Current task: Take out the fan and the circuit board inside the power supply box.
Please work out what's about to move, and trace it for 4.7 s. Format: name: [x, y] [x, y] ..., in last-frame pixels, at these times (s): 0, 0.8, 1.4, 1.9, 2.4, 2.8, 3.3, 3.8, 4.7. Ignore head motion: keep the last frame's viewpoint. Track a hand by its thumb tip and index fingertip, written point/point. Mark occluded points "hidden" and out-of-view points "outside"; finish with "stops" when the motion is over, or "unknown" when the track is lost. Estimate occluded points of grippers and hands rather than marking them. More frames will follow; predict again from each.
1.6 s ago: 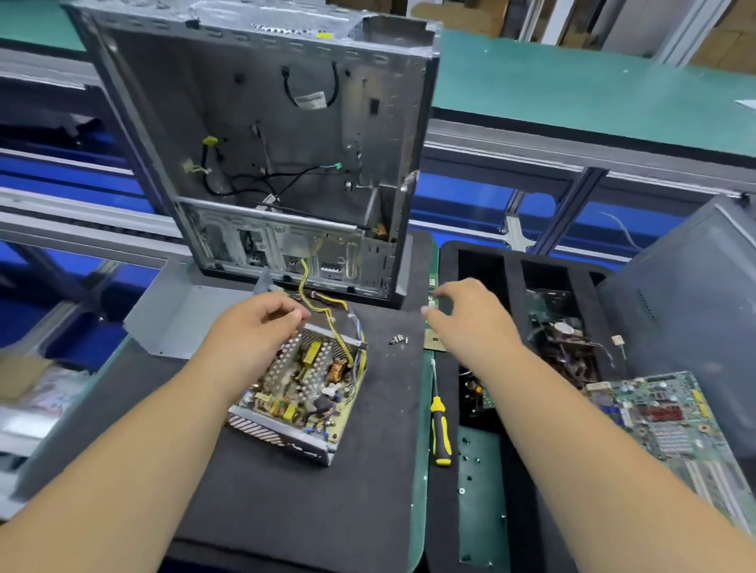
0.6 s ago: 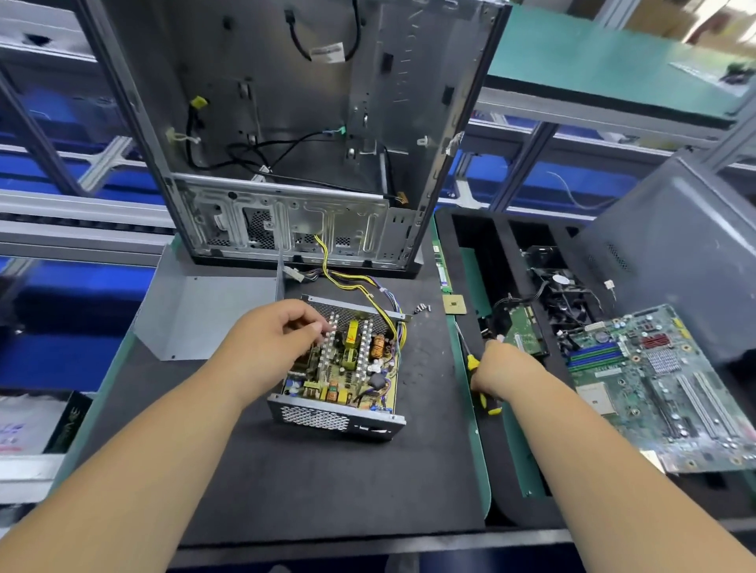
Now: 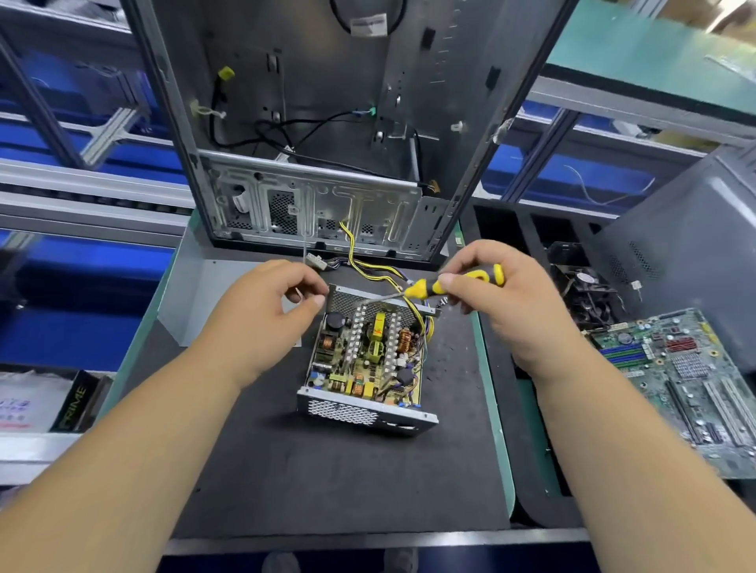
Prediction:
yellow and black screwdriver: [430, 287] [363, 362] [456, 272] [592, 275] [683, 273] [674, 280] [641, 290] [640, 291] [622, 298]
left hand: [317, 301]/[327, 298] [309, 330]/[319, 329] [339, 293]/[359, 298] [450, 290]/[459, 294] [528, 297]/[533, 302] [509, 308]/[523, 307] [488, 303]/[494, 307] [463, 298]/[474, 303] [487, 284]/[480, 292]
right hand: [440, 281]/[442, 281] [356, 354]/[371, 346] [460, 251]/[472, 263] [584, 257]/[582, 270] [666, 257]/[667, 267] [658, 265]/[658, 274] [628, 277]/[629, 286] [629, 280]/[628, 289] [622, 274]/[611, 294]

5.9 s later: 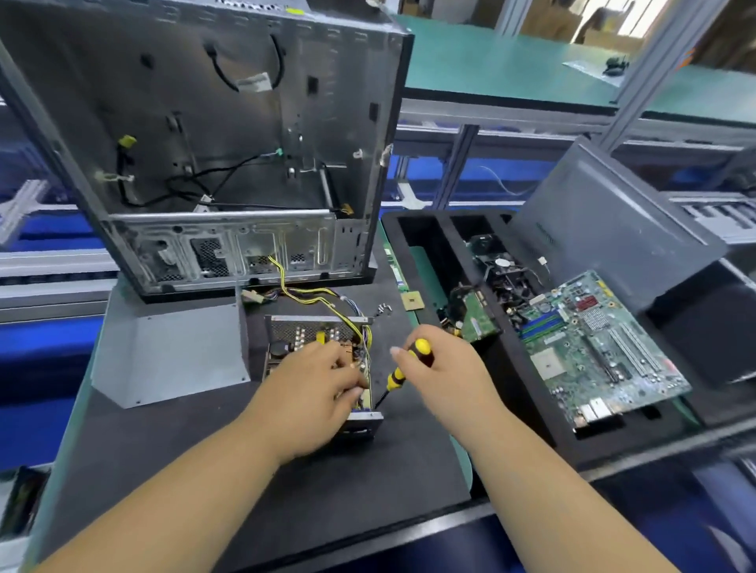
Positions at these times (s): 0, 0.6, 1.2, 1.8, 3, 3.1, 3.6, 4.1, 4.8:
left hand: [360, 387]/[365, 384] [366, 391]/[363, 402] stops
right hand: [394, 346]/[414, 365] [392, 344]/[408, 357] [386, 352]/[400, 359] [398, 370]/[381, 362] [376, 371]/[386, 364] [373, 361]/[388, 351] [378, 368]/[386, 357] [380, 348]/[392, 351] [375, 344]/[390, 348]

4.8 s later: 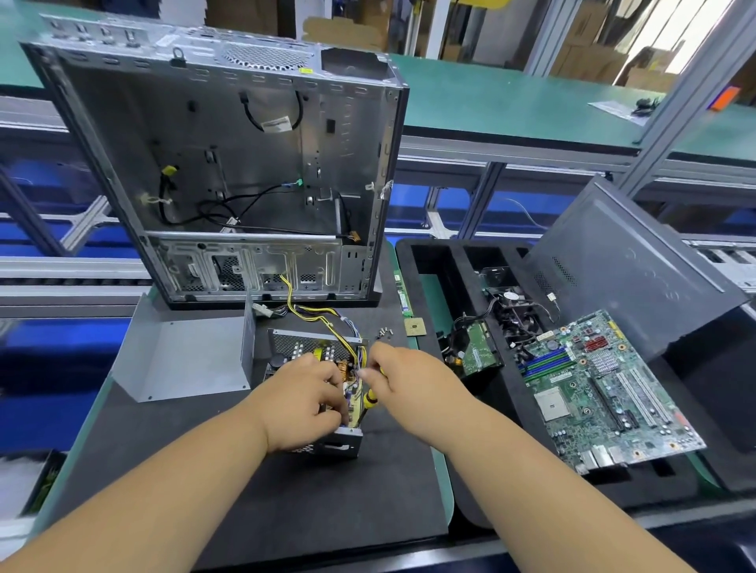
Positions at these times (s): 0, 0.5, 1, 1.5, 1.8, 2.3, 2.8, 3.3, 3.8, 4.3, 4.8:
yellow and black screwdriver: [371, 396] [370, 395] [370, 394] [370, 397] [372, 394] [374, 395] [375, 397] [381, 395] [379, 393] [387, 386] [389, 384]
left hand: [340, 411]/[351, 417] [339, 411]/[350, 417] [339, 410]/[349, 418] [338, 412]/[345, 420] [336, 412]/[346, 421] [335, 412]/[345, 422] [336, 413]/[346, 423] [337, 415]/[348, 426] [353, 404]/[357, 398] [357, 404]/[351, 403] [358, 399]/[348, 401]
right hand: [359, 365]/[375, 370] [359, 364]/[374, 365] [355, 364]/[377, 367] [359, 371]/[374, 378] [375, 377]/[373, 367] [368, 377]/[375, 369] [364, 371]/[375, 372] [370, 369]/[378, 367] [365, 369]/[379, 364] [369, 373]/[380, 366] [390, 381]/[383, 366]

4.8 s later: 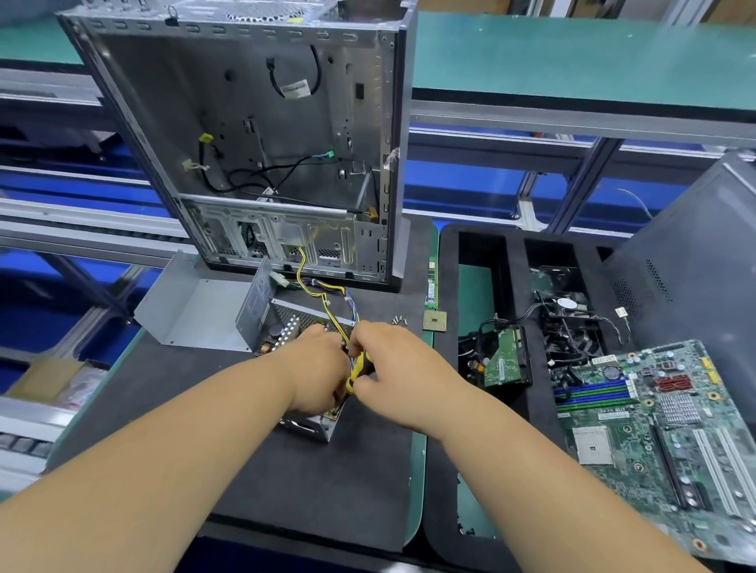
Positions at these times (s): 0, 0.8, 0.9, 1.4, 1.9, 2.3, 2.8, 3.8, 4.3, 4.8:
yellow and black screwdriver: [356, 375] [356, 384] [355, 384] [360, 381] [383, 370] [426, 351] [460, 317] [413, 336] [265, 322] [223, 343]
left hand: [341, 384]/[333, 383] [339, 385]/[329, 388] [338, 386]/[326, 389] [336, 385]/[326, 391] [345, 400]/[349, 391] [373, 379]/[372, 373] [401, 317]/[404, 316] [348, 304]/[350, 305] [229, 333]/[228, 335] [234, 383]/[232, 376]
right hand: [355, 371]/[354, 353] [346, 359]/[361, 345] [346, 362]/[358, 347] [364, 375]/[355, 359] [390, 362]/[383, 350] [437, 345]/[432, 334] [475, 316]/[473, 306] [424, 333]/[424, 325] [271, 308]/[276, 301] [228, 333]/[226, 324]

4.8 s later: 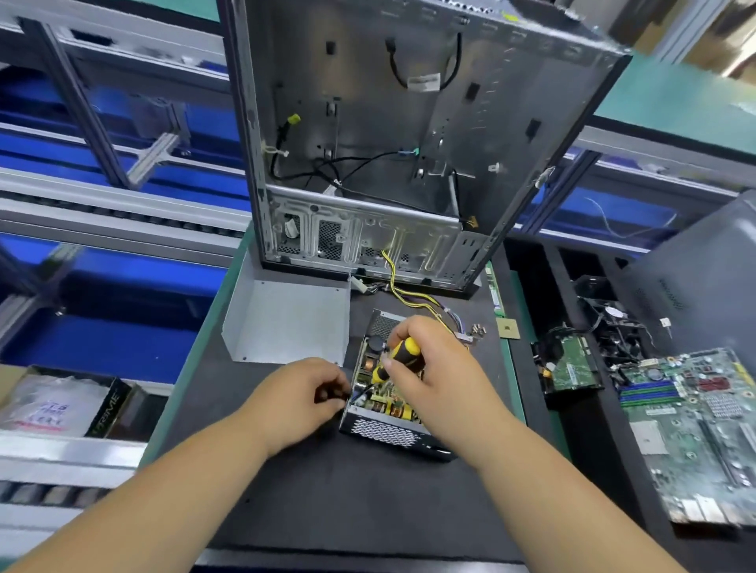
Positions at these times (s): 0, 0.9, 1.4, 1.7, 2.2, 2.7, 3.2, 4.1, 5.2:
yellow and black screwdriver: [385, 371] [365, 377] [354, 375] [356, 373] [359, 370] [358, 370] [358, 370] [360, 372] [359, 377]
right hand: [384, 358]/[390, 351] [373, 383]/[357, 370] [355, 361]/[354, 358] [340, 345]/[361, 353] [343, 347]/[366, 352] [356, 345]/[361, 336] [363, 356]/[364, 342] [357, 350]/[367, 345] [354, 353]/[366, 347]

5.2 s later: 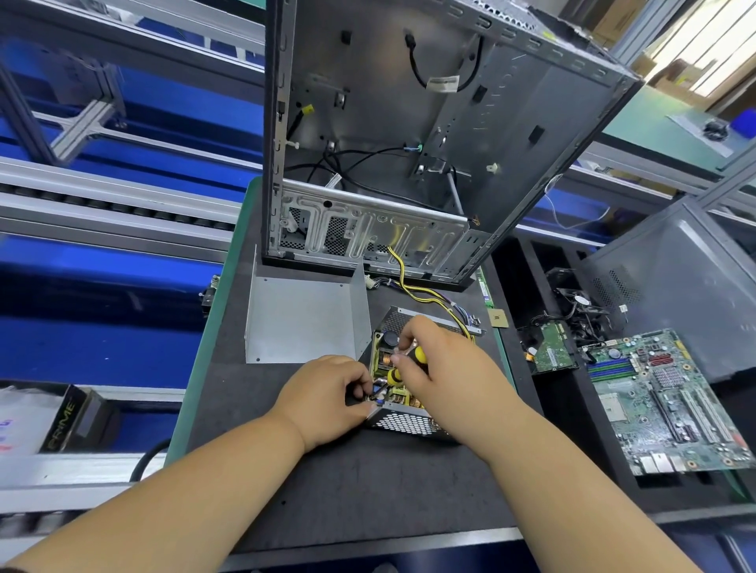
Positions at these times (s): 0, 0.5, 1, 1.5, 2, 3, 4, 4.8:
left hand: [368, 404]/[366, 397] [373, 404]/[365, 387] [375, 406]/[370, 381] [371, 405]/[370, 382] [370, 404]/[370, 383] [368, 404]/[366, 390] stops
right hand: [392, 352]/[403, 346] [392, 351]/[399, 352] [394, 346]/[401, 346] [395, 347]/[403, 348] [390, 346]/[404, 344] [400, 360]/[405, 347] [397, 355]/[408, 345] [405, 369]/[407, 353]

